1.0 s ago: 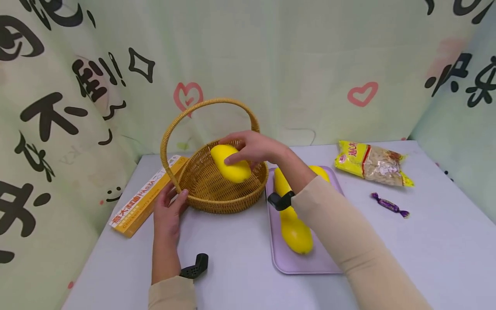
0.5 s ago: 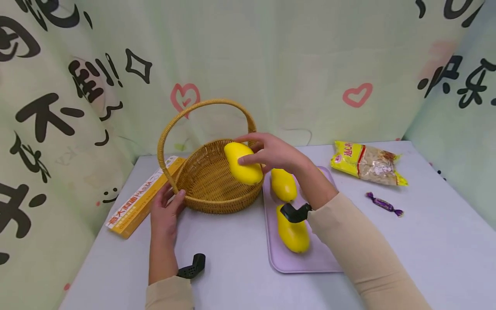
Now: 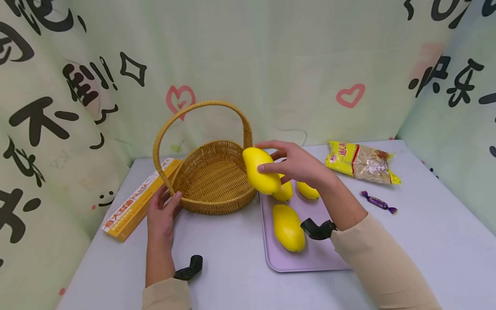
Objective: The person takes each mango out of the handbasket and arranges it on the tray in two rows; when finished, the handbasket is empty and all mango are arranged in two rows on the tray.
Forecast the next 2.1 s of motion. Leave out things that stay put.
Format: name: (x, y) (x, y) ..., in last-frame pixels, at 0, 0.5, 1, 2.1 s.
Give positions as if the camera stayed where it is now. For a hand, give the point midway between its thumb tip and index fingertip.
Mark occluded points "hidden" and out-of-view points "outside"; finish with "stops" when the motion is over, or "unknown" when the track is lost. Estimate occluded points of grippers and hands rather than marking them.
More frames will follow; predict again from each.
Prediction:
yellow mango: (261, 171) (280, 183) (301, 200) (323, 226)
right hand: (263, 159) (283, 170) (303, 185) (324, 211)

